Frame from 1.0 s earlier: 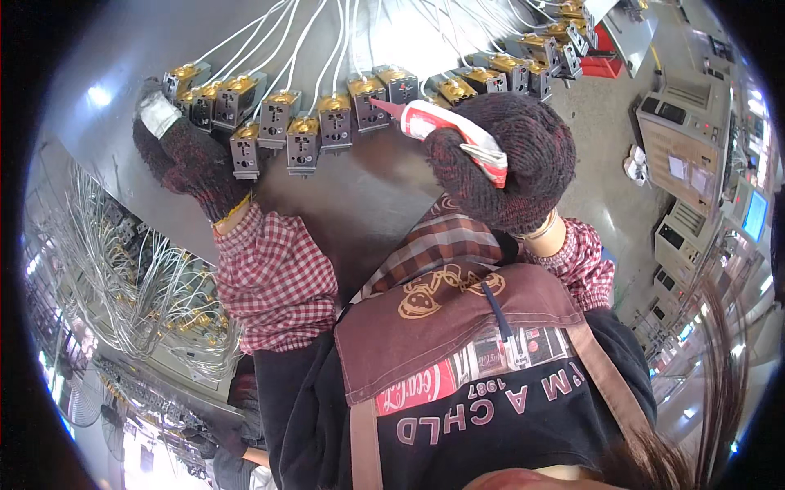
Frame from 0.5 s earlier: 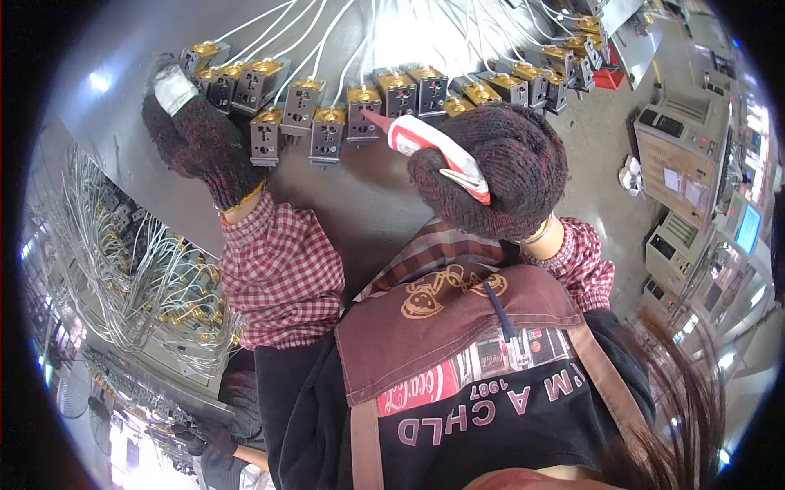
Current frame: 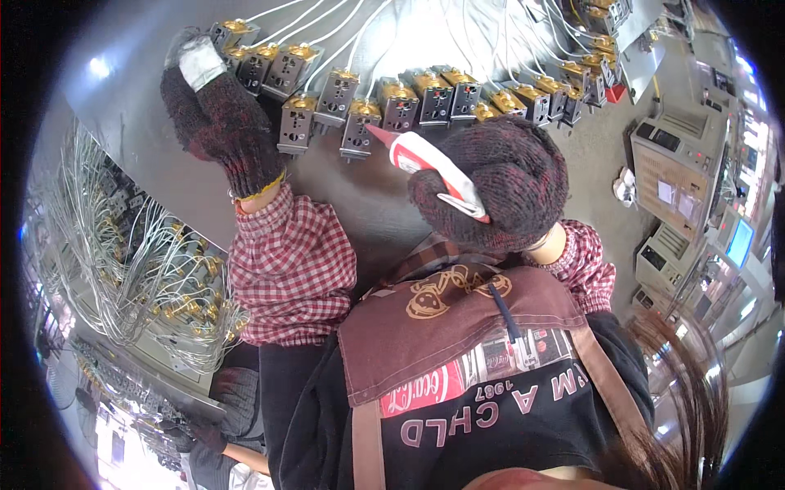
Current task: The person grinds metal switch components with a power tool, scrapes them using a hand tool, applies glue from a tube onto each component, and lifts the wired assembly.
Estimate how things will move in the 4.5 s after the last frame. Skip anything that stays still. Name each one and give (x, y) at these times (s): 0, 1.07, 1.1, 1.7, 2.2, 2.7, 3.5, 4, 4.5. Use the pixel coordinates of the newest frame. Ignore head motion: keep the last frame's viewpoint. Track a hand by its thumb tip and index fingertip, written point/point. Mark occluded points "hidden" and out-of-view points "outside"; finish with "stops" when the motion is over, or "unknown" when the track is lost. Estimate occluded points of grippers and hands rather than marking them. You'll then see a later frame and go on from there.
red and white glue tube: (437, 167) (439, 169) (432, 167) (420, 120) (415, 121) (402, 105) (327, 40) (365, 24) hidden
left hand: (189, 57)/(196, 40) (222, 42)/(228, 26) (224, 45)/(226, 28) (196, 67)/(214, 42) (204, 94)/(217, 56) (212, 82)/(218, 54) (209, 89)/(232, 46) (200, 77)/(220, 34) (178, 85)/(167, 76)
right hand: (414, 192)/(416, 144) (407, 197)/(398, 163) (411, 197)/(399, 163) (412, 178)/(402, 118) (402, 171)/(382, 120) (392, 160)/(361, 119) (355, 134)/(350, 51) (370, 77)/(396, 19) unknown

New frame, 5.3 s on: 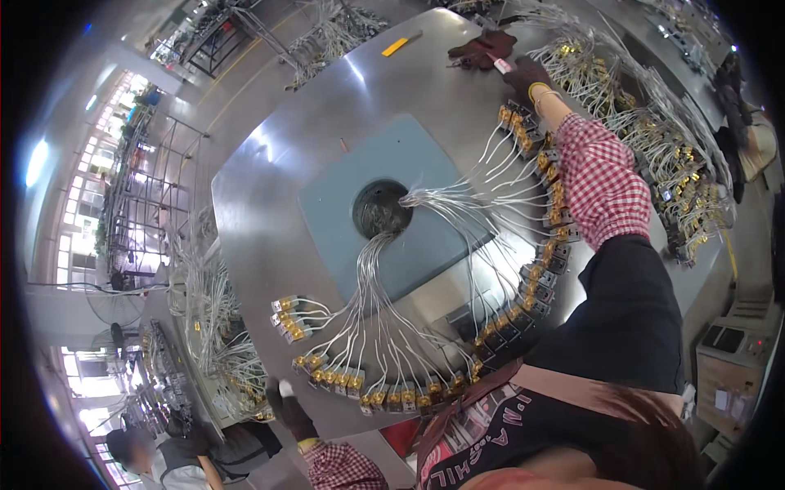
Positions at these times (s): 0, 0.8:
red and white glue tube: (500, 65) (492, 78)
bundle of wired metal switches: (374, 343) (301, 362)
bundle of wired metal switches: (515, 227) (566, 154)
left hand: (284, 378)/(280, 369) (273, 347)/(252, 338)
right hand: (508, 73)/(514, 66) (533, 113)/(515, 104)

